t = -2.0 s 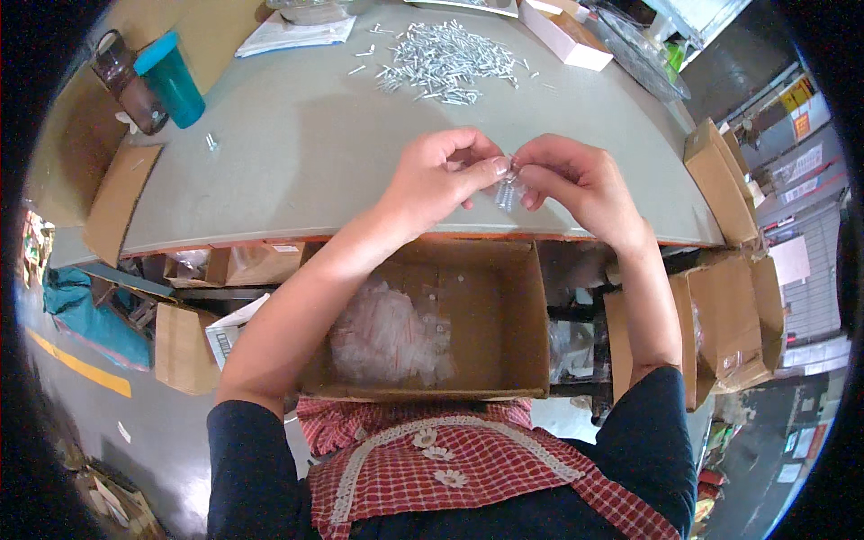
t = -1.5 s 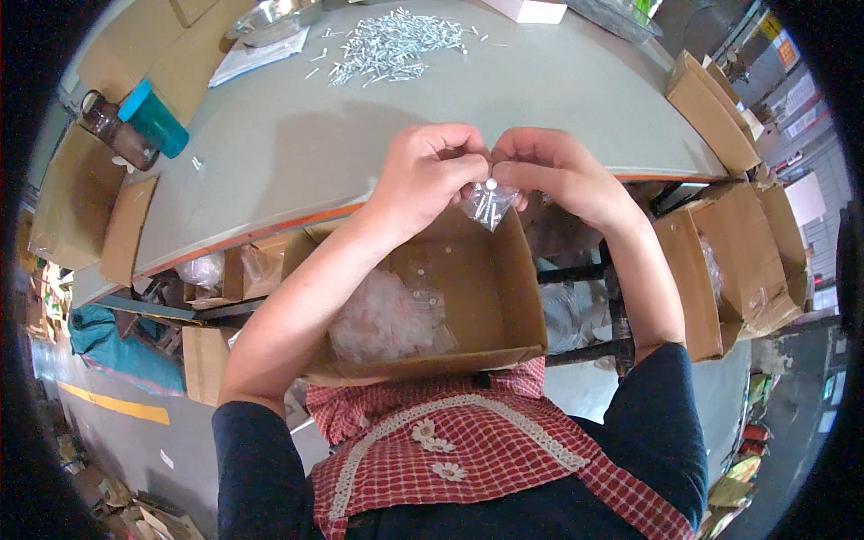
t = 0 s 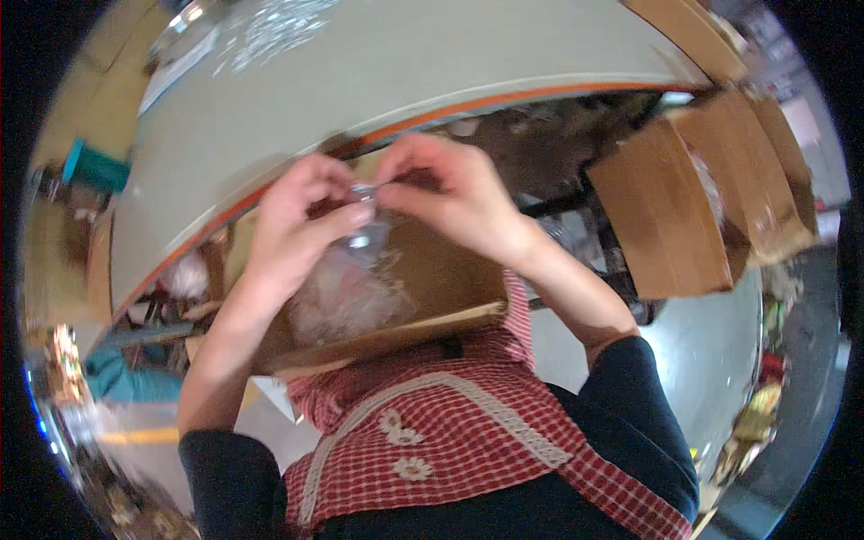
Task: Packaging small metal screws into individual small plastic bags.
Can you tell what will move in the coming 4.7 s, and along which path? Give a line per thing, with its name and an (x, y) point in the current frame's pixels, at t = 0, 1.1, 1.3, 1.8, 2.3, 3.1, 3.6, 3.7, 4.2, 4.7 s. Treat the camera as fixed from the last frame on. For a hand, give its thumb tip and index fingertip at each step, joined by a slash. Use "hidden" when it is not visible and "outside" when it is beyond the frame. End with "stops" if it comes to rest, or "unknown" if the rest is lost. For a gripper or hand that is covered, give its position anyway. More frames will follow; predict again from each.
small clear plastic bag: (362, 223) (321, 168) (273, 146) (300, 100) (302, 98) (305, 102) (297, 94) (300, 94) (292, 88) (292, 92)
small clear plastic bag: hidden (405, 209) (396, 236) (379, 249) stops
pinch of small metal screws: hidden hidden hidden hidden (335, 38) (323, 63) (295, 72) (296, 88) stops
left hand: (367, 215)/(352, 186) (305, 143)/(310, 149) (269, 105)/(252, 149) (297, 77)/(285, 94) (302, 91)/(302, 88) (305, 95)/(302, 94) (314, 95)/(287, 93) stops
right hand: (385, 195)/(383, 183) (353, 207)/(343, 176) (361, 219)/(346, 186) (334, 27)/(325, 17) (342, 35)/(345, 31) (323, 55)/(320, 55) (307, 64)/(297, 63) (307, 74)/(290, 66) (364, 12)/(353, 4) (335, 40)/(323, 36)

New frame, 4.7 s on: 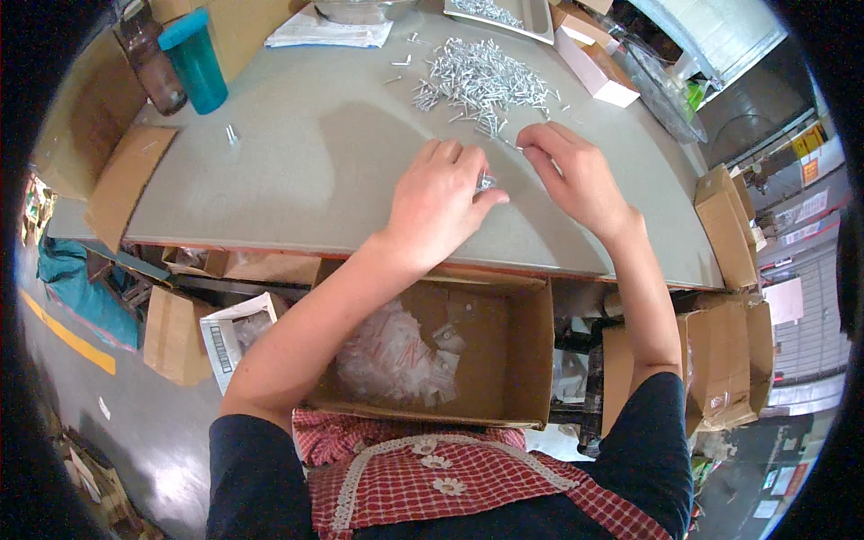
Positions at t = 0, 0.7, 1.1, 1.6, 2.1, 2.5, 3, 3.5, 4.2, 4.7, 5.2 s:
small clear plastic bag: (485, 184) (488, 181) (458, 174) (528, 270) (573, 322) hidden hidden hidden hidden hidden hidden
small clear plastic bag: hidden hidden hidden hidden hidden hidden (506, 321) (499, 327) (484, 354) (492, 350) (497, 335)
pinch of small metal screws: (485, 182) (488, 182) (503, 220) (523, 277) (567, 329) hidden hidden hidden hidden hidden hidden
left hand: (501, 196)/(479, 175) (505, 195)/(493, 167) (478, 175)/(480, 161) (541, 236)/(537, 241) (572, 299)/(560, 309) (441, 312)/(436, 296) (499, 325)/(495, 316) (496, 315)/(503, 289) (504, 317)/(473, 321) (507, 317)/(489, 318) (526, 339)/(510, 330)
right hand: (536, 161)/(528, 149) (515, 189)/(510, 176) (553, 179)/(557, 172) (564, 246)/(555, 240) (601, 316)/(591, 324) (649, 357)/(650, 347) (514, 339)/(505, 317) (516, 319)/(521, 295) (507, 362)/(510, 327) (515, 368)/(511, 319) (539, 331)/(553, 291)

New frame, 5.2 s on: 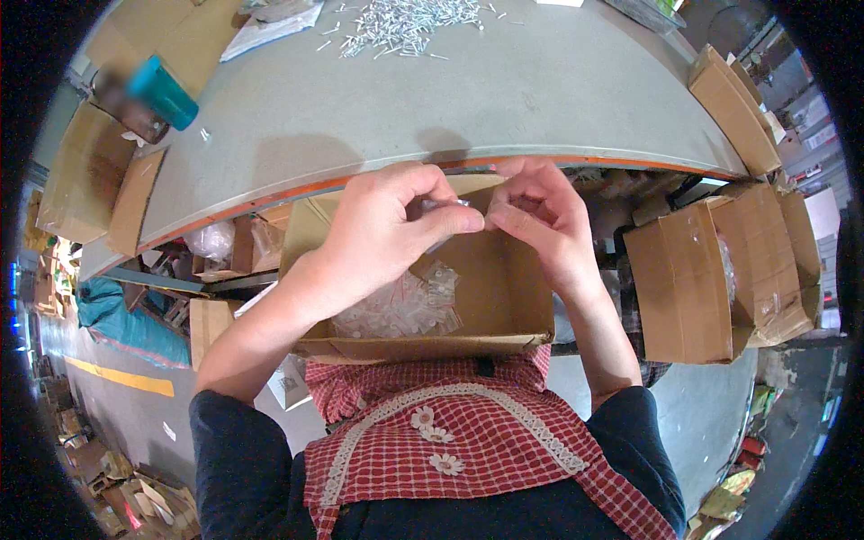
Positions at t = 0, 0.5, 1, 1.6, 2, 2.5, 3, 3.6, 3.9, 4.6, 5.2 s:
small clear plastic bag: (437, 224) (459, 225) (452, 241) (454, 223) (474, 156) (407, 95) (412, 98) (413, 96) (414, 98) (407, 96) (400, 94)
pinch of small metal screws: hidden hidden hidden hidden hidden hidden hidden (466, 54) (447, 55) hidden hidden
left hand: (470, 221)/(453, 217) (476, 203)/(471, 207) (470, 214)/(452, 211) (467, 250)/(460, 218) (439, 156)/(449, 157) (436, 91)/(410, 104) (439, 87)/(415, 107) (442, 93)/(415, 108) (445, 97)/(414, 109) (433, 99)/(423, 104) (434, 89)/(410, 110)
right hand: (496, 217)/(503, 172) (464, 230)/(457, 183) (462, 237)/(445, 197) (486, 230)/(471, 217) (503, 174)/(500, 160) (432, 80)/(422, 71) (439, 43)/(451, 43) (472, 62)/(472, 51) (458, 59)/(451, 51) (413, 62)/(392, 50) (487, 140)/(490, 125)

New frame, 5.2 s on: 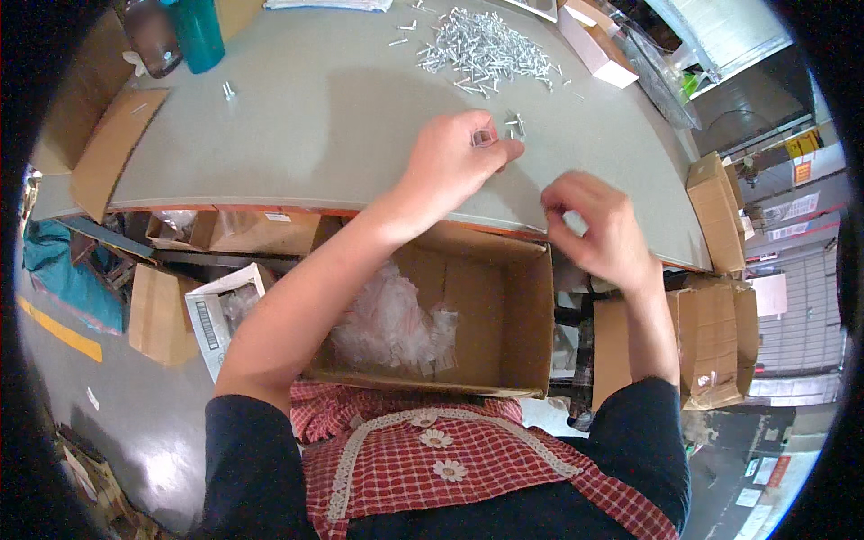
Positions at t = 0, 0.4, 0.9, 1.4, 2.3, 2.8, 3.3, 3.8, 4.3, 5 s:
small clear plastic bag: (482, 138) (488, 125) (470, 123) (488, 140) (537, 237) (588, 285) hidden hidden hidden hidden
pinch of small metal screws: hidden hidden hidden (511, 122) (536, 242) (578, 294) hidden hidden hidden hidden
left hand: (520, 150)/(485, 157) (525, 144)/(490, 153) (508, 128)/(480, 141) (527, 164)/(490, 158) (546, 202)/(542, 204) (527, 261)/(520, 255) (428, 255)/(447, 244) (437, 266)/(451, 262) (442, 300)/(452, 266) (479, 279)/(476, 292)
right hand: (552, 217)/(561, 205) (538, 240)/(543, 232) (518, 141)/(520, 137) (517, 133)/(510, 117) (563, 216)/(553, 207) (602, 286)/(597, 299) (588, 323)/(587, 315) (564, 310)/(562, 302) (504, 293)/(500, 279) (499, 292)/(494, 271)

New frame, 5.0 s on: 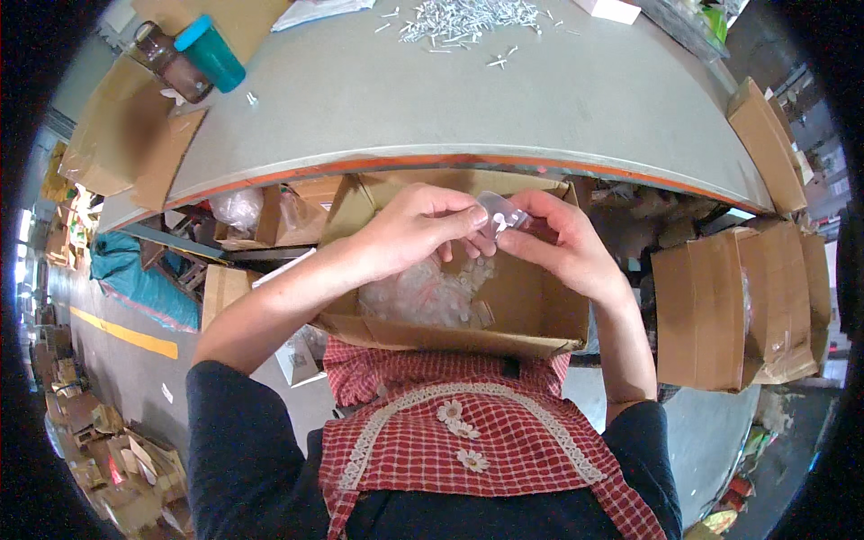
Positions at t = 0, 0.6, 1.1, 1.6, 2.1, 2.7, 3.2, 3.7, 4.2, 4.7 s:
small clear plastic bag: (499, 217) (497, 233) (495, 248) (502, 242) (509, 199) (486, 222) (464, 83) (469, 85) stops
pinch of small metal screws: (502, 58) (502, 58) (502, 58) (502, 58) (502, 58) (502, 58) (502, 61) (516, 53) (504, 45) (490, 36)
left hand: (484, 221)/(491, 240) (489, 208)/(497, 202) (505, 210)/(473, 221) (512, 202)/(501, 213) (518, 175)/(503, 182) (518, 224)/(487, 198) (495, 84)/(462, 85) (502, 88)/(466, 90) (503, 89)/(470, 93) (509, 91)/(472, 94)
right hand: (510, 235)/(506, 215) (518, 213)/(526, 188) (504, 249)/(499, 215) (513, 248)/(513, 200) (532, 212)/(534, 162) (531, 216)/(522, 193) (510, 58)/(510, 51) (529, 56)/(527, 51) (503, 47)/(490, 35) (496, 42)/(488, 40)

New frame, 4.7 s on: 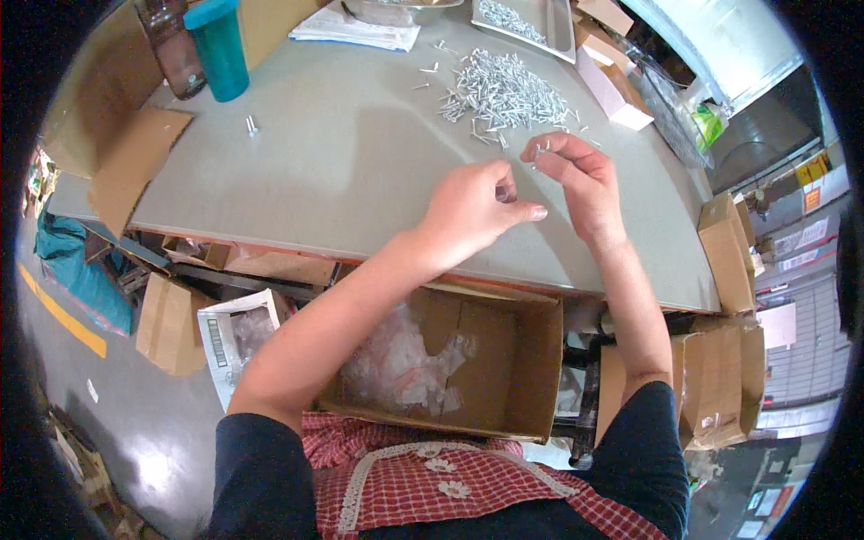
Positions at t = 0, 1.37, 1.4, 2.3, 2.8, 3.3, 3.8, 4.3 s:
small clear plastic bag: (504, 193) (544, 307) (548, 312) hidden hidden hidden hidden hidden
small clear plastic bag: hidden hidden hidden (517, 322) (524, 354) (509, 356) (530, 366) (525, 363)
pinch of small metal screws: (540, 153) (536, 306) (540, 311) hidden hidden hidden hidden hidden
left hand: (538, 213)/(500, 202) (555, 274)/(552, 277) (558, 279)/(555, 282) (517, 310)/(505, 315) (521, 334)/(516, 319) (511, 334)/(510, 330) (547, 342)/(527, 346) (539, 335)/(527, 340)
right hand: (543, 161)/(535, 153) (571, 287)/(560, 288) (577, 294)/(564, 297) (570, 351)/(584, 331) (539, 342)/(544, 333) (529, 342)/(546, 314) (531, 375)/(534, 328) (535, 387)/(541, 335)

